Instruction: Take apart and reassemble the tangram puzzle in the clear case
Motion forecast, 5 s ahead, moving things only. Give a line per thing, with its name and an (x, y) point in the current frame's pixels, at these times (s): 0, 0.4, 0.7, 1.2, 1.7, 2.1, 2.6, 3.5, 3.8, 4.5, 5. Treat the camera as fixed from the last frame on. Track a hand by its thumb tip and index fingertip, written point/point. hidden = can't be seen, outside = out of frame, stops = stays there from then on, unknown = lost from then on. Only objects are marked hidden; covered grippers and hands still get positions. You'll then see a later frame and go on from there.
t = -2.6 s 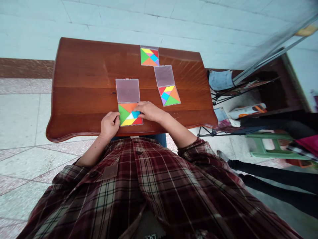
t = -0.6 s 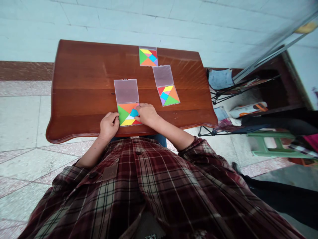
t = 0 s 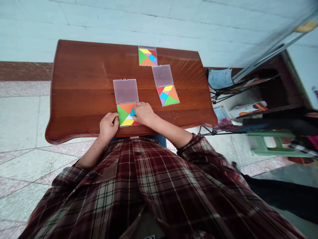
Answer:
blue square tangram piece: (133, 113) (133, 113) (139, 105) (143, 106) (137, 107) (134, 117) (142, 104) (150, 103) stops
small purple triangle tangram piece: (152, 118) (152, 118) (152, 118) (152, 118) (152, 118) (152, 118) (152, 118) (152, 118) (153, 118) (141, 113) (137, 114)
right hand: (133, 116)/(134, 110) (134, 116)/(135, 110) (139, 108)/(141, 104) (143, 110)/(145, 107) (137, 110)/(139, 107) (136, 121)/(135, 115) (143, 108)/(143, 103) (154, 109)/(152, 107) (155, 120)/(153, 118) (143, 110)/(144, 110) (139, 113)/(142, 114)

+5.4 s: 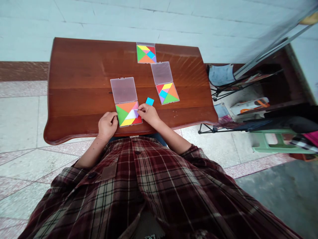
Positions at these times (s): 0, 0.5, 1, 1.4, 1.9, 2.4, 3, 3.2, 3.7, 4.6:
small purple triangle tangram piece: (136, 113) (137, 113) (134, 114) (131, 115) stops
left hand: (115, 118)/(118, 116) (115, 118)/(118, 116) (115, 118)/(118, 116) (115, 118)/(119, 116) (115, 118)/(119, 116) (115, 118)/(119, 116) (128, 130)/(121, 116) (126, 127)/(121, 116) (126, 126)/(122, 115) (119, 120)/(119, 116)
right hand: (138, 111)/(139, 111) (139, 112)/(140, 113) (137, 114)/(137, 115) (134, 116)/(134, 116) (133, 116)/(133, 116) (137, 111)/(134, 113) (136, 122)/(136, 113) (130, 124)/(133, 116) (140, 119)/(141, 110) (153, 107)/(152, 102)

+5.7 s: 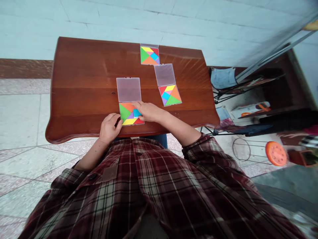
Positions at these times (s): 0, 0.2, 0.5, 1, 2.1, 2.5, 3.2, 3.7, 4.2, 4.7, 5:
blue square tangram piece: (137, 113) (136, 114) (136, 113) (137, 113) (137, 112) (137, 113) (137, 112) (137, 113) (141, 109) (148, 110) (149, 110)
right hand: (141, 117)/(132, 106) (141, 117)/(131, 109) (140, 117)/(132, 110) (143, 114)/(138, 109) (139, 116)/(136, 111) (137, 117)/(136, 111) (140, 116)/(137, 110) (137, 116)/(140, 110) (141, 113)/(144, 109) (149, 114)/(152, 110) (145, 117)/(145, 110)

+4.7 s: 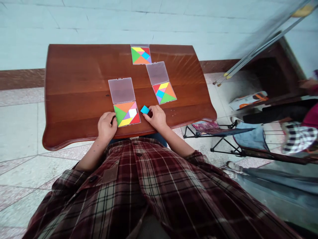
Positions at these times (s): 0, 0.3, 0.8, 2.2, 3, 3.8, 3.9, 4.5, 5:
blue square tangram piece: (145, 110) (144, 110) (145, 110) (145, 109) (134, 112) stops
right hand: (145, 114)/(148, 110) (141, 117)/(141, 110) (130, 130)/(129, 120) (143, 113)/(145, 103) (136, 116)/(129, 106) (137, 114)/(131, 109) (137, 114)/(131, 110) (131, 115)/(133, 106) (133, 115)/(134, 102)

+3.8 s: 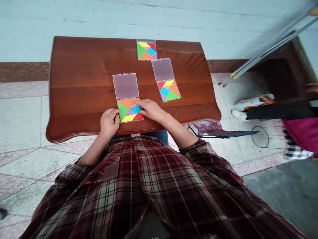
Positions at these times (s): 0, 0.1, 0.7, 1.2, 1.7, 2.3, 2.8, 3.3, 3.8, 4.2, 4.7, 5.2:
blue square tangram piece: (136, 110) (136, 109) (136, 109) (137, 110) (137, 108) (136, 109) (137, 109) (136, 109) (136, 109) (136, 109) (136, 108) (142, 101)
right hand: (140, 111)/(134, 106) (140, 111)/(134, 106) (134, 112)/(137, 102) (136, 112)/(137, 98) (139, 112)/(134, 99) (141, 108)/(131, 99) (140, 112)/(134, 102) (141, 110)/(131, 104) (140, 111)/(134, 103) (139, 113)/(133, 103) (138, 114)/(133, 102) (143, 106)/(142, 95)

